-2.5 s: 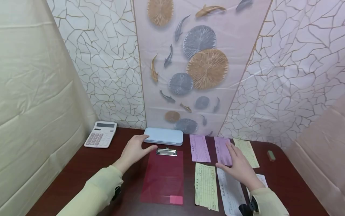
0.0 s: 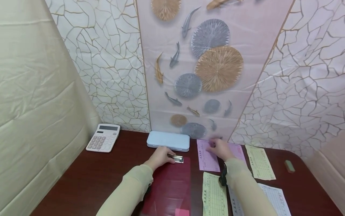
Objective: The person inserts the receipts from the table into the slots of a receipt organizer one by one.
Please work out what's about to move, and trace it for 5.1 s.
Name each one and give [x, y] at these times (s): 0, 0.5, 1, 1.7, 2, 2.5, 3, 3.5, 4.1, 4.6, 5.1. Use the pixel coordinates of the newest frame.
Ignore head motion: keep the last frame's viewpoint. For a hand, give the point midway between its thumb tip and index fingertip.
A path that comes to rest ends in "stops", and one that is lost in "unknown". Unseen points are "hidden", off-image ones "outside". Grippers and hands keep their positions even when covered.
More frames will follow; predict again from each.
pink receipt: [208, 155] [209, 157] [208, 157] [205, 155] [207, 154] [208, 154] [195, 169] [186, 172] [176, 173] [175, 173] [174, 170]
right hand: [211, 144] [210, 144] [212, 147] [215, 146] [222, 147] [223, 153] [211, 168] [202, 171] [191, 171] [189, 170] [188, 168]

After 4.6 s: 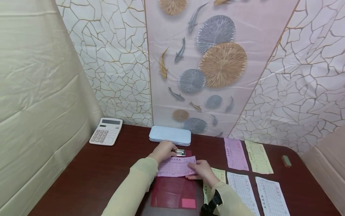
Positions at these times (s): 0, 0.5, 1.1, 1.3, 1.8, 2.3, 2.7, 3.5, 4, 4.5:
pink receipt: [177, 167] [176, 164] [177, 163] [176, 162] stops
right hand: [191, 164] [190, 162] [190, 161] [190, 160] [190, 157] [189, 157] [190, 157] [192, 158] [201, 156] [216, 152]

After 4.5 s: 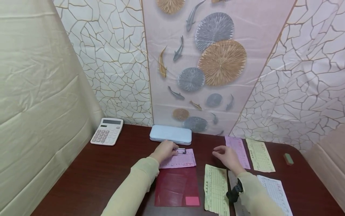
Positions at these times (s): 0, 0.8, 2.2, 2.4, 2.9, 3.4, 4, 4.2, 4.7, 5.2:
pink receipt: [238, 151] [235, 152] [225, 153] [225, 153] [223, 151] [222, 148] [219, 148] [218, 148] [211, 154] [197, 164]
right hand: [216, 151] [235, 146] [236, 144] [235, 144] [237, 140] [238, 141] [236, 146] [235, 147] [227, 152] [215, 162]

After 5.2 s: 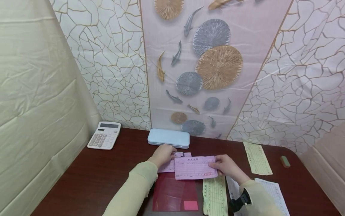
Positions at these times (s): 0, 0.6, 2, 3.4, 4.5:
pink receipt: [196, 167] [187, 171] [176, 167] [176, 163] [175, 162]
right hand: [213, 165] [205, 168] [192, 163] [188, 163] [188, 163]

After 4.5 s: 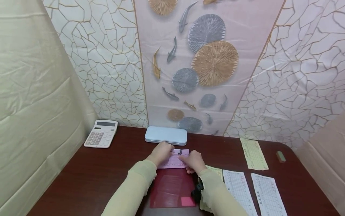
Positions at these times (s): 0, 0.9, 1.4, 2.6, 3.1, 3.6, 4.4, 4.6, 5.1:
yellow receipt: [254, 154] [254, 154] [254, 154] [254, 154] [249, 152] [249, 152] [240, 155] stops
right hand: [186, 160] [192, 162] [201, 156] [243, 150] [250, 143] [250, 145] [254, 150] stops

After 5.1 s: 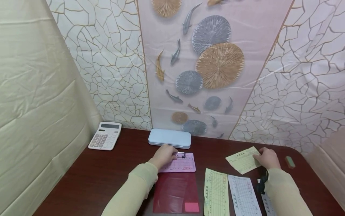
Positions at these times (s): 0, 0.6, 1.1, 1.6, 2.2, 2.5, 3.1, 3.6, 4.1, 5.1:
yellow receipt: [244, 160] [242, 161] [241, 155] [240, 155] [233, 154] [224, 155] [206, 161] [193, 170] [183, 168] [177, 169]
right hand: [261, 154] [260, 156] [261, 154] [259, 154] [252, 152] [242, 154] [223, 160] [211, 166] [202, 167] [194, 167]

